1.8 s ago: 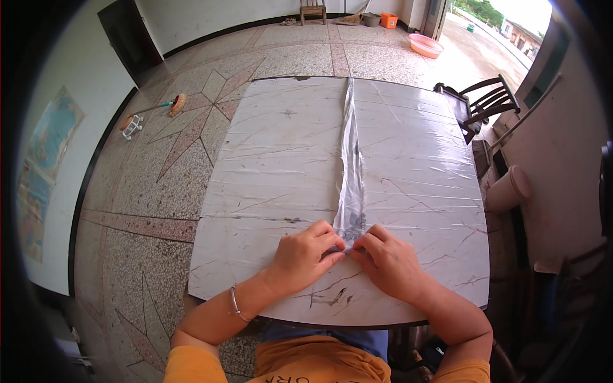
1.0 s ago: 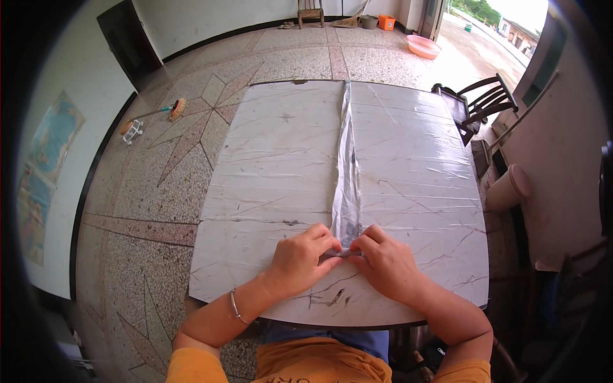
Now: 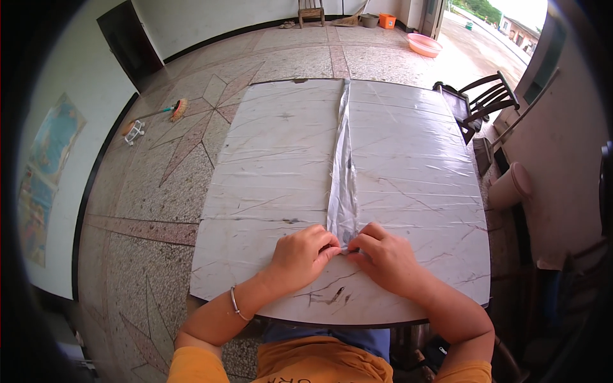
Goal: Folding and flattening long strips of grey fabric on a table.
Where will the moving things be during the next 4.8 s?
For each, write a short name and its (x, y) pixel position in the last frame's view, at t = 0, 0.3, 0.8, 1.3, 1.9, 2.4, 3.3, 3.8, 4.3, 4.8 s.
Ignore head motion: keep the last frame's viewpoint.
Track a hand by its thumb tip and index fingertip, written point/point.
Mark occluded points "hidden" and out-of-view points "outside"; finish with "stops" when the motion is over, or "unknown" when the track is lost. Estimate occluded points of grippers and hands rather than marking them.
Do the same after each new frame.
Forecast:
long grey fabric strip: (343, 180) (343, 179) (347, 179) (348, 180) (349, 179) (350, 178) (350, 178) (353, 175) (353, 187) (351, 176)
left hand: (337, 250)/(334, 245) (337, 250)/(334, 243) (335, 255)/(336, 248) (337, 260)/(338, 247) (339, 259)/(333, 247) (337, 254)/(341, 245) (340, 260)/(343, 249) (343, 271)/(346, 262) (342, 293)/(352, 288) (346, 298)/(353, 292)
right hand: (351, 255)/(356, 250) (350, 247)/(353, 244) (352, 260)/(355, 253) (353, 257)/(357, 250) (355, 256)/(361, 252) (356, 256)/(360, 247) (356, 256)/(358, 250) (366, 227)/(352, 214) (364, 146)/(349, 138) (379, 123)/(363, 111)

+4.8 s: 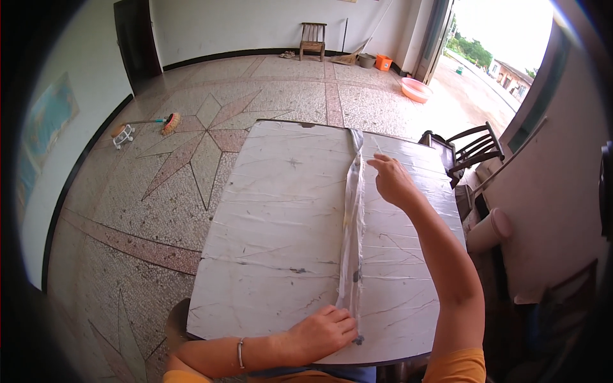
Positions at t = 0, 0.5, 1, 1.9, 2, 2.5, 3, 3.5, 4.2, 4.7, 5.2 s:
long grey fabric strip: (353, 230) (355, 232) (354, 221) (346, 213) (355, 210) (346, 211) (342, 214) (343, 252) (342, 210) (341, 222) (342, 234)
left hand: (344, 340)/(350, 335) (345, 341)/(352, 337) (349, 343)/(348, 338) (349, 346)/(347, 339) (351, 345)/(348, 338) (349, 351)/(350, 344) (352, 348)/(353, 340) (347, 341)/(350, 336) (342, 328)/(350, 319) (341, 326)/(343, 319) (339, 325)/(341, 316)
right hand: (380, 177)/(365, 164) (343, 172)/(349, 157) (343, 138)/(353, 125) (341, 127)/(338, 123) (360, 120)/(360, 120) (334, 135)/(333, 130) (346, 141)/(356, 127) (324, 223)/(333, 190) (334, 258)/(340, 222) (328, 270)/(331, 236) (351, 289)/(344, 280)

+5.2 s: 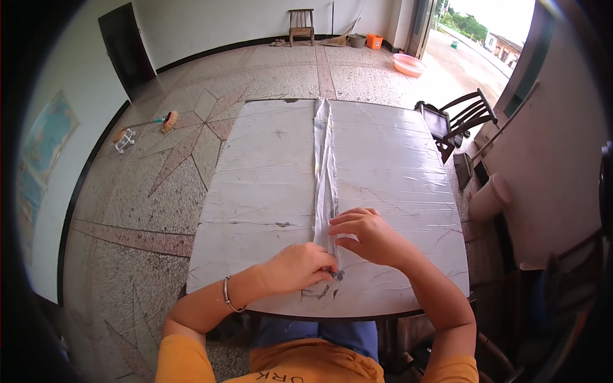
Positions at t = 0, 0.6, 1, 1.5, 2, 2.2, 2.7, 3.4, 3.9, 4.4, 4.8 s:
left hand: (329, 280)/(332, 271) (329, 283)/(326, 273) (327, 282)/(324, 272) (328, 278)/(327, 268) (326, 274)/(329, 258) (324, 273)/(328, 256) (324, 269)/(325, 262) (326, 261)/(325, 255) (326, 262)/(328, 251) (325, 256)/(326, 250) (324, 255)/(326, 249)
right hand: (338, 243)/(331, 235) (345, 281)/(343, 273) (344, 280)/(345, 271) (342, 276)/(342, 269) (340, 271)/(344, 265) (340, 269)/(345, 264) (341, 270)/(341, 261) (339, 263)/(340, 255) (341, 262)/(340, 254) (339, 255)/(340, 251) (339, 255)/(340, 247)

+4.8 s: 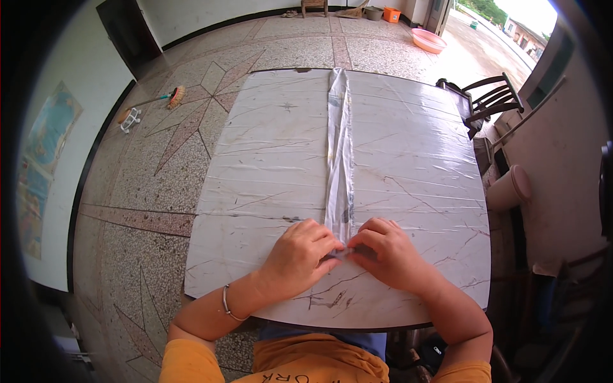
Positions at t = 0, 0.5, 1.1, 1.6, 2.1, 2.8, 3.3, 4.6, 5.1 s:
left hand: (336, 256)/(338, 249) (335, 255)/(336, 245) (336, 253)/(336, 243) (335, 249)/(336, 240) (336, 249)/(337, 240) (333, 245)/(334, 235) stops
right hand: (353, 256)/(354, 246) (351, 256)/(352, 247) (348, 251)/(352, 245) (349, 250)/(352, 243) stops

